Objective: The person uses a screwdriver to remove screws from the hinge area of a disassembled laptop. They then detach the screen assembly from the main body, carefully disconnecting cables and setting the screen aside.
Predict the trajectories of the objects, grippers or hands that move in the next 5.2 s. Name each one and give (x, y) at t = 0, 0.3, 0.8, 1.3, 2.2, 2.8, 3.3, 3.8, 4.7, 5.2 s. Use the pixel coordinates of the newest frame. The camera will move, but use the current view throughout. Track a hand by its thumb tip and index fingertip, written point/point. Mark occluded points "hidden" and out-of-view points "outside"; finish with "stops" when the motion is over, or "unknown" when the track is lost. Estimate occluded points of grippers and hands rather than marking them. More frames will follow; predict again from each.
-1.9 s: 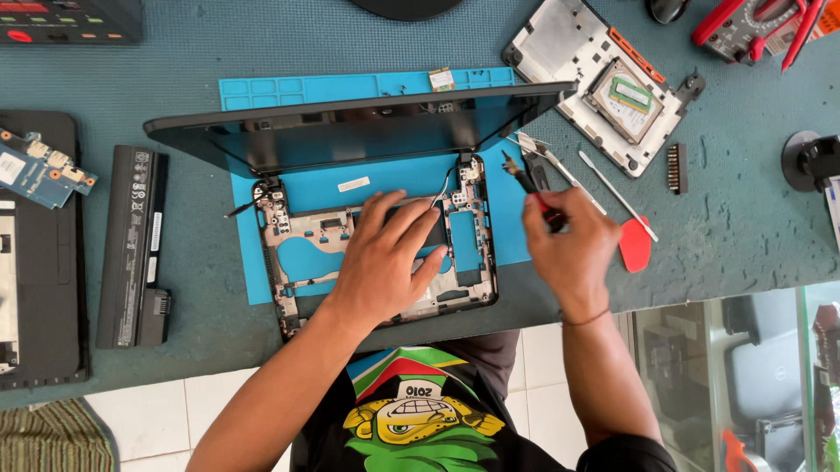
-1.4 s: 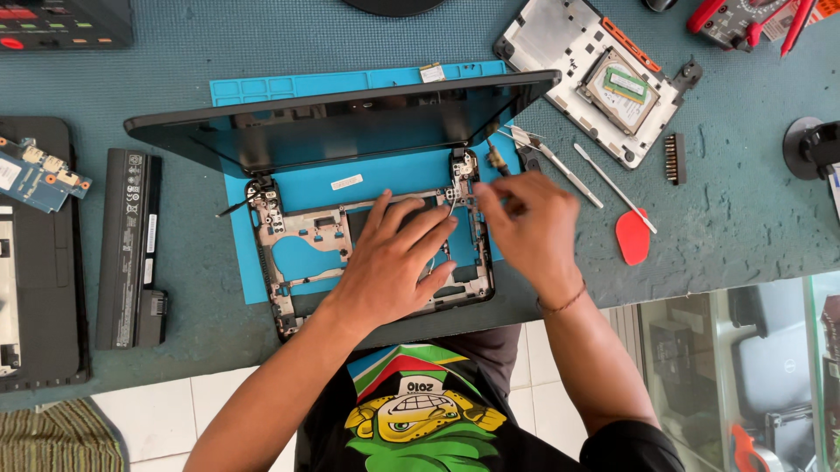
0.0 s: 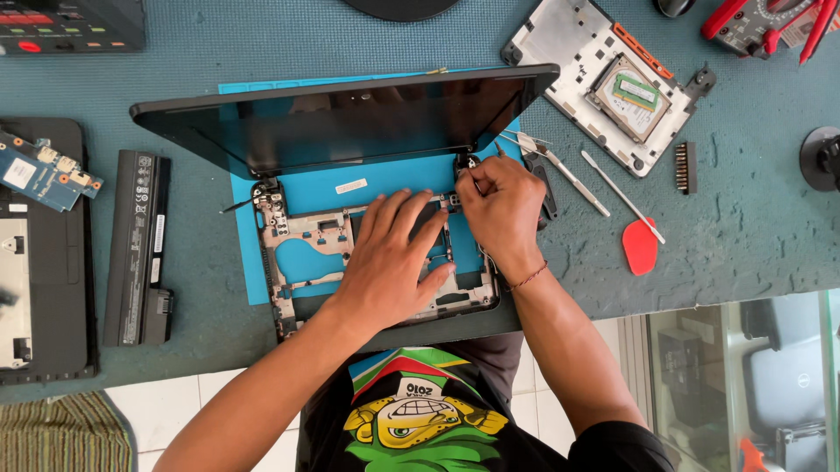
left hand: (450, 266)/(443, 216) (451, 268)/(444, 218) (451, 258)/(445, 214) (437, 257)/(457, 197) (466, 219)/(467, 182) (467, 220)/(465, 178) (474, 226)/(470, 181) (473, 230)/(468, 180) (215, 183)/(203, 225) (200, 262)/(253, 210)
right hand: (474, 171)/(470, 178) (472, 178)/(470, 183) (495, 174)/(492, 140) (489, 163)/(489, 161) (488, 167)/(491, 155) (490, 173)/(490, 161) (496, 171)/(487, 163) (501, 170)/(485, 164) (490, 161)/(489, 158) (471, 131)/(467, 125)

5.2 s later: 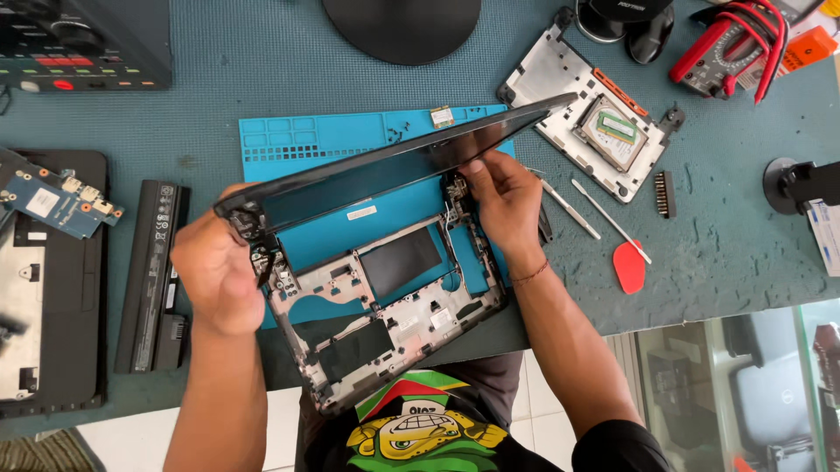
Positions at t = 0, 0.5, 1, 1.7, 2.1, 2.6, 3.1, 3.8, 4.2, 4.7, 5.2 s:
open black laptop with stripped chassis: (371, 237) (370, 249) (369, 254) (370, 255) (370, 256) (368, 226) (368, 220) (365, 222) (368, 224) (370, 224) (378, 239)
left hand: (235, 281)/(277, 233) (249, 257)/(248, 239) (261, 265)/(253, 248) (259, 263)/(249, 246) (257, 260)/(247, 246) (238, 208)/(232, 202) (224, 183)/(228, 181) (242, 189)/(214, 168) (261, 198)/(232, 166) (275, 256)/(245, 158) (291, 283)/(264, 188)
right hand: (473, 161)/(470, 156) (479, 168)/(478, 153) (455, 189)/(472, 144) (455, 187)/(473, 149) (457, 188)/(474, 151) (464, 183)/(481, 170) (465, 186)/(484, 177) (460, 189)/(478, 179) (463, 190)/(485, 177) (473, 188)/(492, 167) (482, 180)/(501, 169)

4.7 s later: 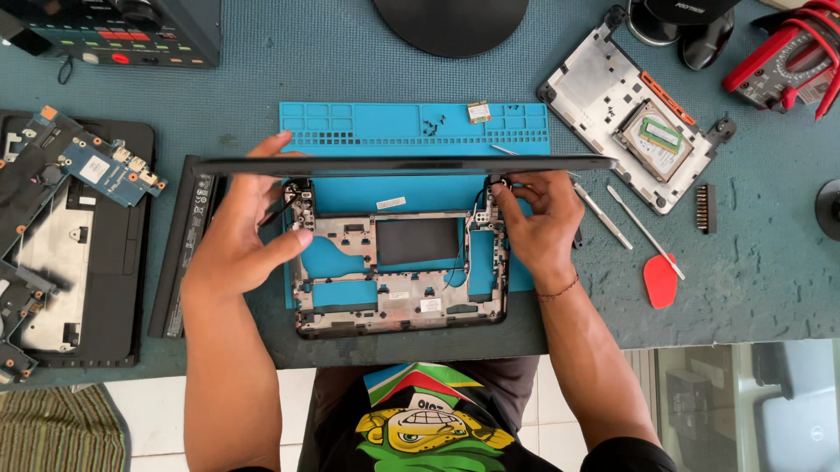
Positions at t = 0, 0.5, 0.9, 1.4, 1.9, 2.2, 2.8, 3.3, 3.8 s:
open black laptop with stripped chassis: (398, 216) (407, 231) (404, 216) (398, 217) (398, 219) (401, 217) (397, 216) (397, 220) (403, 220)
left hand: (306, 240)/(285, 142) (320, 267)/(301, 172) (323, 240)/(301, 147) (397, 291)/(381, 265) (490, 221)/(499, 205) (511, 254)/(506, 222) (488, 233)/(475, 231) (478, 212)/(477, 201) (486, 211)/(491, 202)
right hand: (504, 188)/(526, 168) (516, 180)/(536, 170) (507, 185)/(529, 168) (497, 192)/(520, 184) (500, 192)/(521, 182) (507, 192)/(522, 183) (514, 196)/(520, 184) (516, 195)/(522, 186) (517, 190)/(520, 178)

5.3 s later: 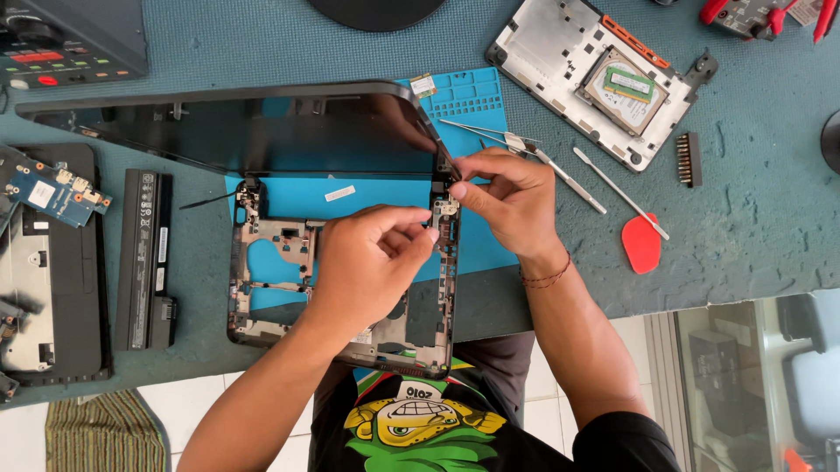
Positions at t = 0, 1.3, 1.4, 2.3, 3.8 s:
left hand: (433, 231)/(428, 220) (448, 275)/(417, 244) (441, 276)/(415, 248) (419, 244)/(413, 244) (426, 242)/(421, 231)
right hand: (456, 185)/(462, 161) (430, 197)/(436, 163) (430, 201)/(438, 169) (435, 194)/(437, 163) (434, 205)/(436, 177)

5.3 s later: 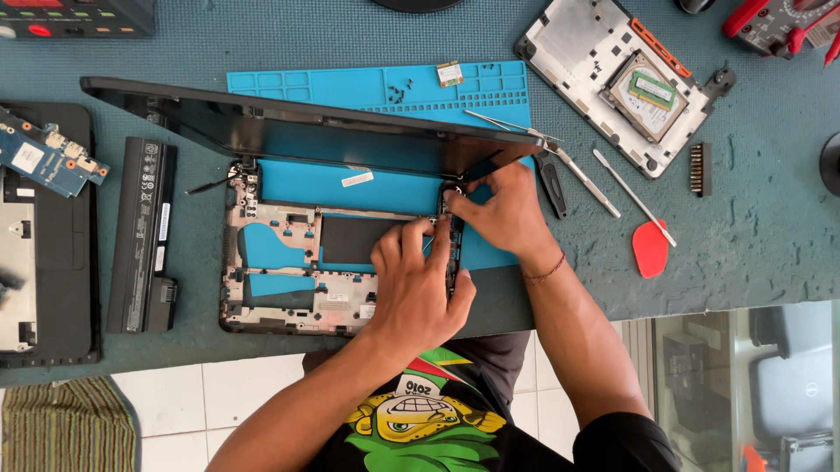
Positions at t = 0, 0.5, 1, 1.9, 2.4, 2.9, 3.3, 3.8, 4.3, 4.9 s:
left hand: (464, 273)/(448, 221) (434, 262)/(439, 235) (427, 242)/(429, 250) (419, 220)/(413, 225) (423, 192)/(421, 192) (430, 198)/(439, 180) (427, 202)/(440, 185) (427, 203)/(441, 184) (432, 203)/(440, 193) (428, 200)/(442, 184)
right hand: (455, 193)/(458, 175) (465, 209)/(475, 148) (441, 233)/(484, 143) (452, 222)/(474, 196) (448, 200)/(481, 173) (440, 224)/(446, 207) (448, 222)/(445, 205) (459, 219)/(445, 203) stops

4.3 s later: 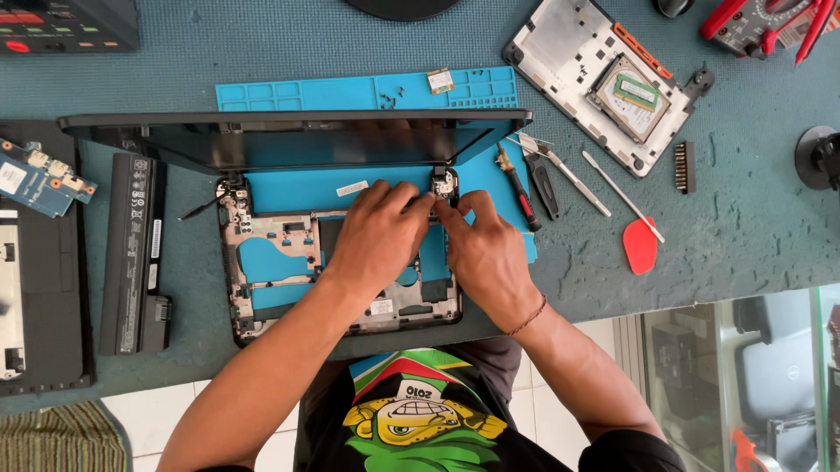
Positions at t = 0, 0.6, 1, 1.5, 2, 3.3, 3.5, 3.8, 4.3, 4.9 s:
open black laptop with stripped chassis: (336, 214) (336, 214) (336, 214) (336, 214) (336, 214) (334, 212) (336, 211) (334, 209) (341, 201) (360, 225)
left hand: (425, 207)/(433, 197) (422, 206)/(435, 189) (420, 207)/(435, 185) (423, 212)/(436, 190) (422, 203)/(434, 195) (420, 211)/(406, 212) (422, 221)/(407, 207) (139, 372)/(132, 351) (164, 211)/(199, 158) (270, 291)/(211, 201)
right hand: (459, 221)/(439, 203) (455, 217)/(436, 203) (458, 219)/(439, 207) (453, 212)/(443, 201) (443, 201)/(448, 205) (451, 180)/(462, 181) (447, 179)/(461, 185) (443, 179)/(469, 188) (458, 160)/(464, 154) (469, 156)/(475, 136)

